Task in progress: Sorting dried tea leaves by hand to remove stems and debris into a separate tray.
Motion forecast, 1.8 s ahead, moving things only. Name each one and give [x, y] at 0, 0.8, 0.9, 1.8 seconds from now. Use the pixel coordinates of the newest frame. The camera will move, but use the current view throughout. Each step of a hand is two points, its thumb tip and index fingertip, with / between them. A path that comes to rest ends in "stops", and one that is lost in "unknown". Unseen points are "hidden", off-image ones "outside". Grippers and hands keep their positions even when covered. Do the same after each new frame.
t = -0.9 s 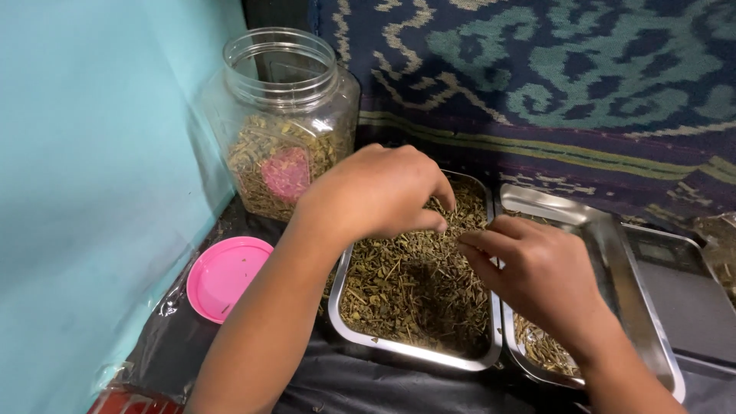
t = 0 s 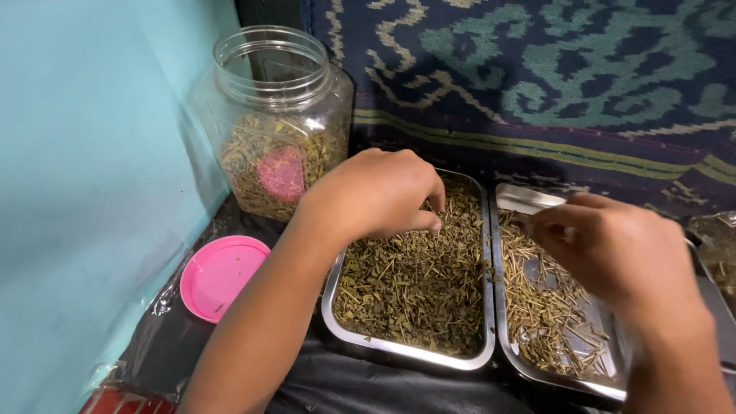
small dried tea stem: [521, 224] [566, 240] [570, 237] hidden
left hand: [440, 228]/[438, 219] [422, 219]/[417, 224] [418, 216]/[407, 219] [411, 227]/[397, 220]
right hand: [531, 232]/[536, 226] [566, 243]/[569, 241] [570, 242]/[572, 241] [473, 288]/[478, 289]

